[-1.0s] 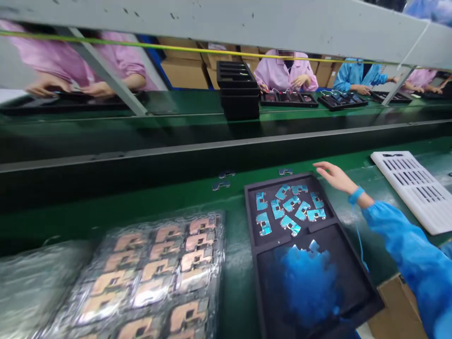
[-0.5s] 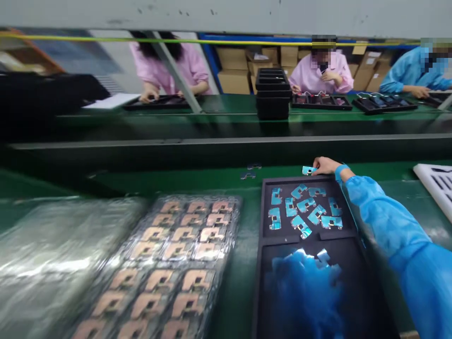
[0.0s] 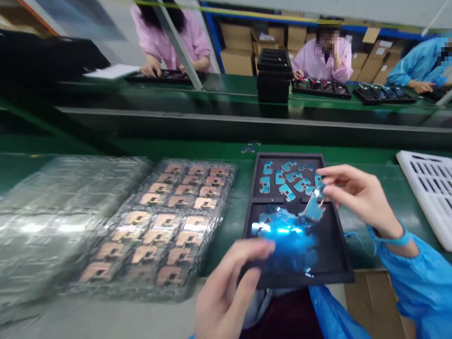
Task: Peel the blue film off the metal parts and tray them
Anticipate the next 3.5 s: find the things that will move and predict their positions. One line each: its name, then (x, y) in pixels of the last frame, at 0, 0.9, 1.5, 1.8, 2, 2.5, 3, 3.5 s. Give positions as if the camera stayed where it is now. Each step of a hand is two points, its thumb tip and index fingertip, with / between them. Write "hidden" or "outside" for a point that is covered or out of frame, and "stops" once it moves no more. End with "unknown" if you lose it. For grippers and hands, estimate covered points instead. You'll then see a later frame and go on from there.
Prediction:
small metal plate with copper face: (315, 205) (291, 238) (295, 242) (294, 241) (291, 239) (283, 239) stops
blue film piece: hidden hidden hidden (294, 259) (293, 259) (307, 249) hidden hidden
left hand: (267, 283)/(274, 252) (296, 246)/(292, 233) (294, 251)/(293, 236) (293, 255)/(292, 240) (287, 251)/(289, 235) (279, 237)/(283, 228) (281, 237)/(279, 227) (283, 239)/(278, 232)
right hand: (323, 189)/(319, 176) (296, 229)/(295, 235) (304, 238)/(294, 237) (302, 262)/(287, 258) (302, 266)/(286, 263) (314, 269)/(302, 274) (305, 238)/(302, 230) (291, 246)/(293, 253)

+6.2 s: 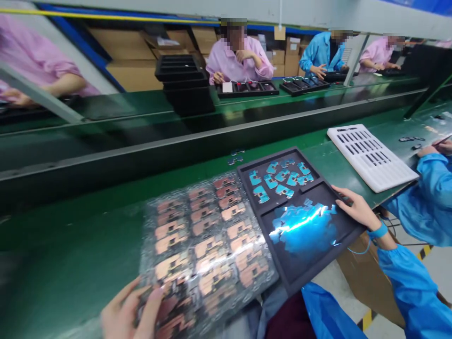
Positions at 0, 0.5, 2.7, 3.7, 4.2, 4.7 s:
small metal plate with copper face: (157, 303) (194, 266) hidden hidden hidden hidden
black two-compartment tray: (297, 207) (286, 207) (292, 203) stops
small metal plate with blue film: (235, 161) (235, 161) (235, 161) (235, 161) (258, 151) (251, 144)
left hand: (172, 289)/(174, 295) (195, 267)/(195, 272) (226, 205)/(231, 201) (256, 147)/(253, 145) (262, 154)/(257, 155) (256, 152)/(255, 152)
right hand: (337, 199)/(332, 187) (317, 227)/(308, 205) (351, 222)/(340, 211) unknown

